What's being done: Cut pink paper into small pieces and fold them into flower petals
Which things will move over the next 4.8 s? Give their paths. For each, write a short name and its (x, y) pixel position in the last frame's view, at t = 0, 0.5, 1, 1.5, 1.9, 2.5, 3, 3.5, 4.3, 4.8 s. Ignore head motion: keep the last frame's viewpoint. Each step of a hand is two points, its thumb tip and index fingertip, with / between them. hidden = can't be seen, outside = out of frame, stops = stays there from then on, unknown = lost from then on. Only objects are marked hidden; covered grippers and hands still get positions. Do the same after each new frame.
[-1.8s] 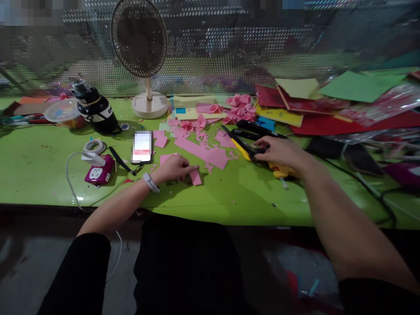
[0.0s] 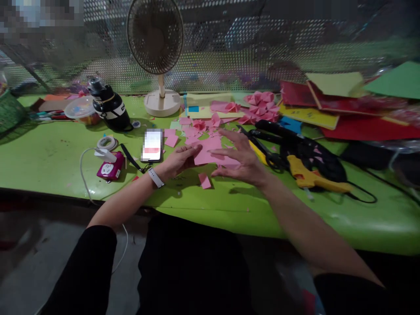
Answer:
left hand: (201, 147)/(201, 152) (204, 149)/(211, 151) (212, 160)/(214, 163) (210, 160)/(213, 165) (210, 158)/(213, 164) (211, 160)/(215, 164) (209, 157)/(209, 163) (204, 156)/(201, 160) (203, 148)/(198, 154) (209, 158)/(203, 163)
right hand: (211, 168)/(207, 155) (215, 153)/(216, 153) (212, 157)/(216, 160) (212, 157)/(215, 160) (212, 157)/(215, 160) (209, 159)/(214, 161) (212, 157)/(219, 163) (217, 151)/(223, 159) (212, 161)/(211, 167) (211, 163)/(208, 164)

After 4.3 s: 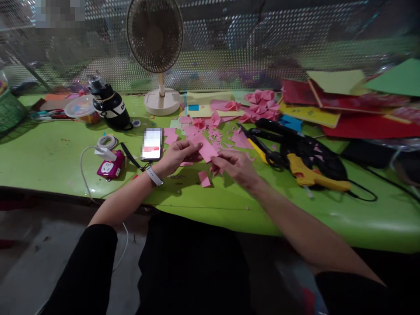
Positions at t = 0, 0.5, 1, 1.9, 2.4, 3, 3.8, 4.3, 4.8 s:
pink paper sheet: (206, 149) (207, 154) (210, 154) (211, 154) (212, 154) (209, 159) stops
left hand: (202, 146)/(197, 153) (209, 156)/(202, 161) (208, 159)/(211, 159) (209, 157)/(211, 161) (208, 156)/(209, 162) (212, 164)/(208, 168) (213, 166)/(209, 168) (209, 157)/(206, 166) (206, 150)/(200, 158)
right hand: (211, 159)/(211, 165) (210, 161)/(207, 162) (212, 156)/(215, 156) (210, 157)/(213, 157) (221, 145)/(223, 149) (211, 158)/(218, 167) (206, 162)/(217, 170) (208, 160)/(215, 170) (211, 156)/(217, 171)

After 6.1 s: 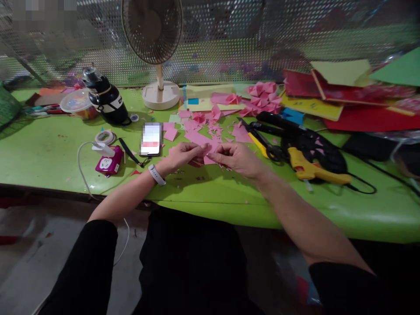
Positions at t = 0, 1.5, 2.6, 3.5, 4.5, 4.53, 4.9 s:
left hand: (210, 146)/(204, 159) (209, 157)/(213, 156) (212, 156)/(212, 158) (210, 159)/(210, 164) (214, 166)/(213, 171) (214, 165)/(212, 171) (212, 160)/(209, 165)
right hand: (205, 157)/(214, 162) (210, 151)/(213, 150) (210, 150)/(215, 148) (212, 152)/(219, 163) (206, 158)/(214, 165) (206, 158)/(214, 165) (207, 155)/(215, 163)

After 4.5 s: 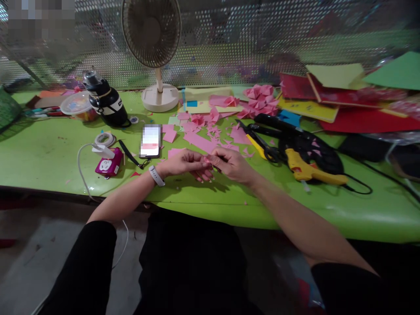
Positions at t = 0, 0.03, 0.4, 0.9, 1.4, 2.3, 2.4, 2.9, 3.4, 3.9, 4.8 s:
black-handled scissors: (268, 151) (268, 151) (268, 151) (268, 151) (268, 151) (268, 151) (268, 151) (268, 151) (266, 147) (269, 147) (216, 149)
pink paper sheet: (207, 160) (207, 160) (207, 157) (207, 155) (207, 157) (207, 155) (207, 155) (199, 148) (197, 144) (198, 145) (193, 132)
left hand: (213, 167)/(212, 173) (213, 167)/(211, 172) (211, 161)/(208, 166) (209, 157)/(205, 158) (208, 156)/(203, 157) (207, 158)/(204, 161) (208, 158)/(205, 161) (203, 147)/(201, 151) (200, 145)/(200, 148) (200, 144)/(200, 148) (194, 134)/(193, 139)
right hand: (205, 160)/(213, 166) (205, 160)/(213, 166) (206, 156)/(214, 164) (206, 152)/(215, 162) (207, 155)/(217, 165) (211, 157)/(214, 164) (211, 158)/(213, 165) (271, 144)/(272, 146) (268, 156)/(277, 156) (272, 150)/(275, 147) (213, 160)/(215, 159)

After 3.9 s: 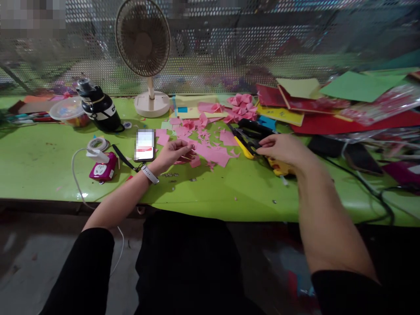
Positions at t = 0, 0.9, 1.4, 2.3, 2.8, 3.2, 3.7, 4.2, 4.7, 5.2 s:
black-handled scissors: (253, 148) (209, 149) (204, 153) (204, 153) (204, 154) (205, 154) (205, 153) (205, 153) (217, 143) (215, 146)
pink paper sheet: (191, 148) (186, 136) (191, 141) (190, 141) (190, 141) (192, 143) (193, 145) (191, 143) (195, 159) (194, 176)
left hand: (193, 147)/(193, 150) (188, 138)/(186, 143) (193, 142)/(190, 147) (193, 142)/(189, 148) (191, 141)/(188, 146) (193, 143)/(190, 148) (193, 144)/(190, 148) (190, 141)/(188, 147) (197, 155)/(192, 160) (201, 163)/(190, 163)
right hand: (255, 151)/(258, 148) (205, 161)/(207, 160) (202, 165)/(205, 163) (201, 165)/(207, 163) (201, 164)/(208, 164) (200, 163)/(207, 163) (201, 164)/(208, 163) (201, 163)/(208, 165) (210, 152)/(217, 152) (208, 154)/(215, 153)

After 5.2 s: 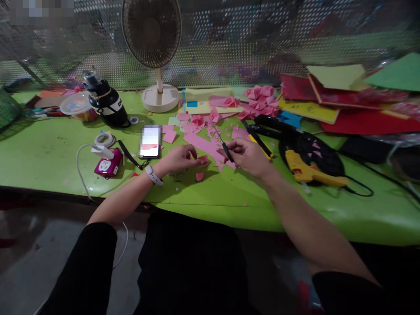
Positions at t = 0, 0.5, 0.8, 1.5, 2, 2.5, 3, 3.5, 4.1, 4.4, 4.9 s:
black-handled scissors: (224, 146) (225, 140) (231, 142) (235, 143) (217, 153) stops
small folded pink paper: (203, 161) (211, 153) (211, 153) (207, 147) (199, 138) (199, 138) (199, 139) (200, 141) (201, 142) (203, 145) (204, 145)
left hand: (207, 163)/(197, 162) (206, 154)/(206, 154) (207, 155)/(206, 156) (205, 149)/(202, 152) (198, 141)/(196, 142) (202, 144)/(198, 146) (201, 144)/(198, 146) (199, 141)/(197, 143) (198, 141)/(197, 142) (201, 146)/(200, 146) (202, 146)/(200, 146)
right hand: (216, 153)/(225, 153) (217, 151)/(225, 133) (214, 153)/(221, 129) (215, 153)/(223, 129) (209, 165)/(205, 154) (210, 165)/(204, 153) (210, 165)/(205, 155) (209, 167)/(206, 156) (210, 166)/(207, 160) stops

